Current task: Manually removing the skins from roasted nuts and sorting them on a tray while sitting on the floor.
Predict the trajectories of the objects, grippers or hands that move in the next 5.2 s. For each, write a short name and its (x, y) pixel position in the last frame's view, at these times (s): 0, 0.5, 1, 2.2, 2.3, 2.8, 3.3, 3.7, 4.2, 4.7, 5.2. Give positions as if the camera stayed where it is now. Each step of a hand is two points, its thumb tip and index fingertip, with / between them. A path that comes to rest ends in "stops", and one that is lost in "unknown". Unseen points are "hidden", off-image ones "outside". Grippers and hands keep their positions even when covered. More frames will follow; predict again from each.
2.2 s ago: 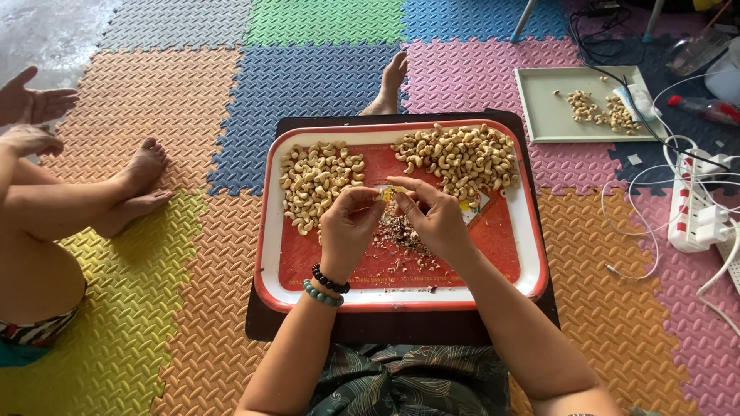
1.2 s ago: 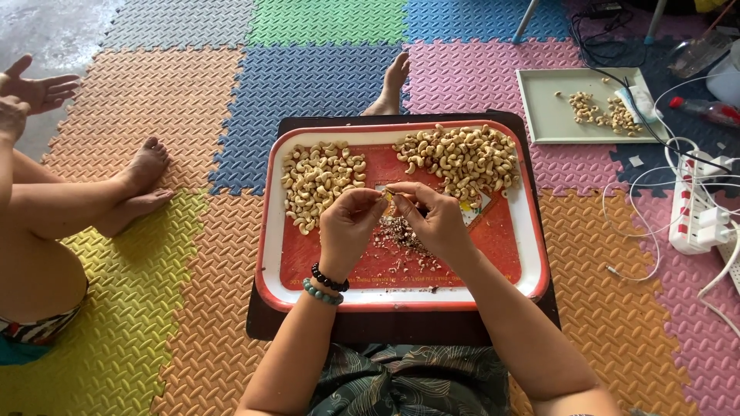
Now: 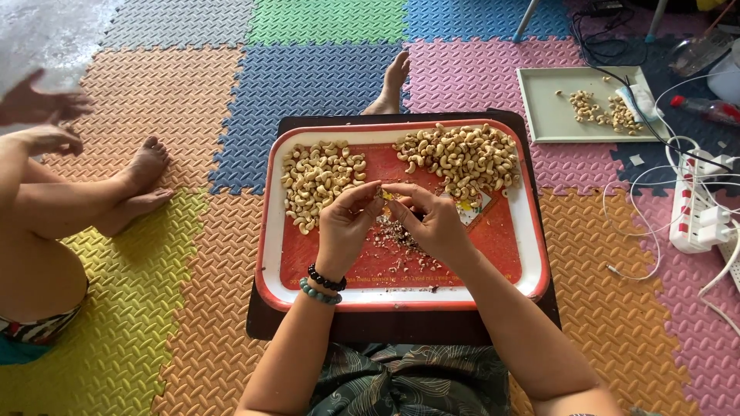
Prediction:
left hand: (381, 202)/(377, 182) (381, 204)/(379, 186) (378, 200)/(376, 182) (379, 203)/(379, 189) (380, 203)/(382, 192) (374, 197)/(374, 189) (375, 198)/(376, 185) (371, 195)/(373, 184) stops

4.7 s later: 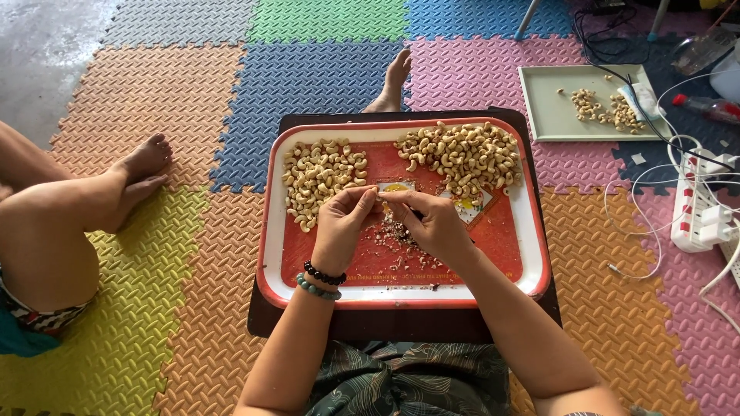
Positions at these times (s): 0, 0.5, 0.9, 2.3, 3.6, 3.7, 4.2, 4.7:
right hand: (392, 204)/(380, 198) (395, 197)/(387, 181) (391, 199)/(385, 182) (395, 195)/(390, 183) (387, 204)/(378, 194) (386, 203)/(376, 194) (391, 198)/(382, 189) (392, 201)/(383, 186)

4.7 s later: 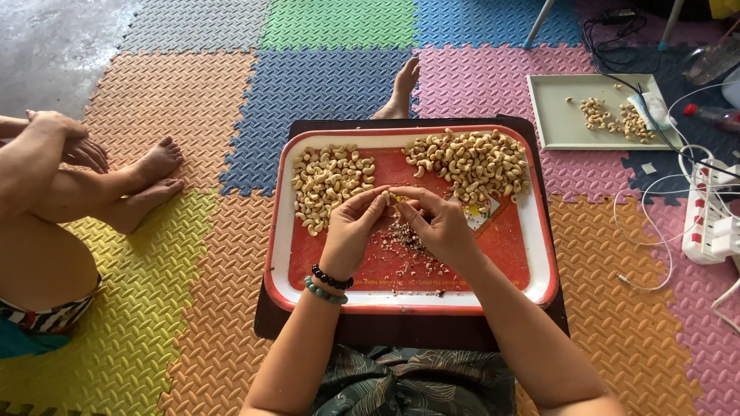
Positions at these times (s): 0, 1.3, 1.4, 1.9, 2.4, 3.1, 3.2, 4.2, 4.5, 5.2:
small black-handled peeling knife: (424, 214) (428, 218) (429, 214) (426, 212) (426, 214) (484, 200) (485, 203) (424, 208) (431, 203) (430, 205)
left hand: (381, 198)/(386, 188) (382, 201)/(390, 195) (379, 197)/(385, 186) (379, 198)/(381, 195) (388, 204)/(386, 201) (371, 197)/(371, 184) (375, 200)/(375, 187) (389, 209)/(392, 202) (388, 209)/(390, 205) (380, 200)/(381, 190)
right hand: (399, 205)/(391, 190) (402, 205)/(392, 196) (404, 200)/(394, 190) (401, 203)/(394, 186) (405, 203)/(396, 193) (454, 187)/(453, 153) (445, 189)/(445, 153) (397, 210)/(400, 169) (398, 208)/(411, 161) (411, 193)/(403, 176)

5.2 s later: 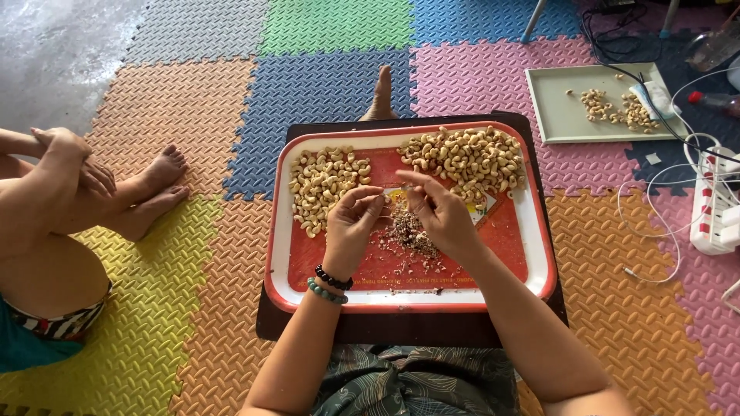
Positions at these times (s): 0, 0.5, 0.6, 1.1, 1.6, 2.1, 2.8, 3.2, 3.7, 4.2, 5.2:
small black-handled peeling knife: (428, 202) (421, 214) stops
right hand: (409, 192)/(400, 175) (395, 208)/(386, 194) (395, 208)/(386, 195) (394, 208)/(387, 200) (394, 206)/(387, 191) (394, 207)/(386, 199) (393, 207)/(384, 194) (391, 205)/(384, 198) (394, 206)/(388, 197) (395, 205)/(388, 192) (396, 205)/(386, 198)

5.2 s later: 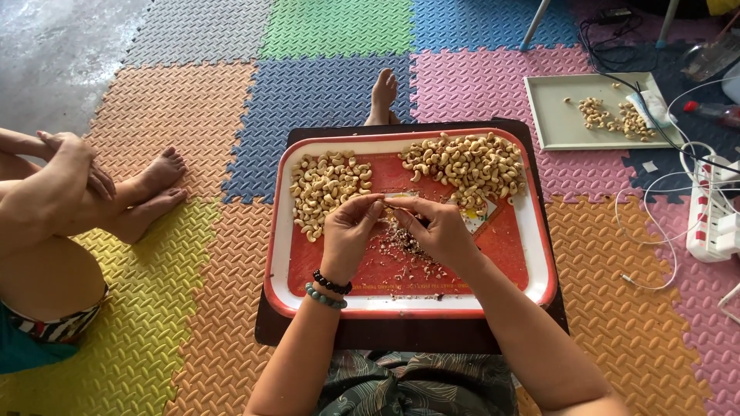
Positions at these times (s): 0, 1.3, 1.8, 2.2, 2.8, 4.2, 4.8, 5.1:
small black-handled peeling knife: (422, 220) (421, 218) (422, 221) (427, 225) (422, 219) (424, 218) (508, 196) (508, 204)
left hand: (378, 206)/(379, 197) (381, 207)/(382, 192) (382, 211)/(384, 196) (384, 212)/(387, 199) (381, 209)/(383, 196) (384, 210)/(388, 199) (369, 208)/(376, 194) (383, 219)/(388, 214)
right hand: (397, 210)/(386, 203) (394, 214)/(388, 202) (394, 213)/(387, 201) (396, 212)/(387, 206) (397, 211)/(391, 190) (398, 209)/(389, 199) (478, 184)/(478, 147) (478, 196)/(472, 167)

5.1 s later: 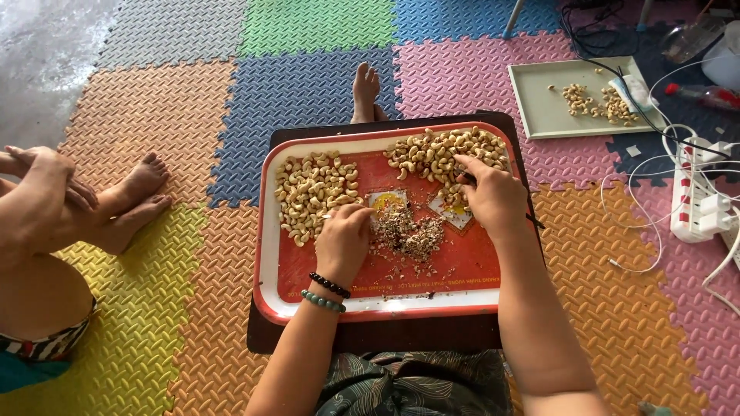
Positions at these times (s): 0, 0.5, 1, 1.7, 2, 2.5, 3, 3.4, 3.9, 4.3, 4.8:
small black-handled peeling knife: (495, 195) (435, 198) (414, 212) stops
cashew nut: hidden (404, 209) (377, 200) (369, 198) (370, 200) (373, 203) (372, 199) (376, 201) (374, 200) (375, 202) (377, 205)
left hand: (369, 218)/(374, 212) (391, 218)/(394, 192) (376, 211)/(369, 205) (368, 208)/(364, 188) (371, 210)/(368, 190) (373, 211)/(371, 193) (369, 208)/(372, 189) (369, 207)/(373, 193) (365, 203)/(370, 190) (367, 205)/(373, 193) (370, 204)/(377, 194)
right hand: (464, 189)/(457, 160) (416, 219)/(407, 177) (387, 207)/(379, 191) (380, 210)/(370, 192) (381, 208)/(373, 195) (385, 207)/(376, 197) (383, 205)/(375, 194) (384, 210)/(372, 197) stops

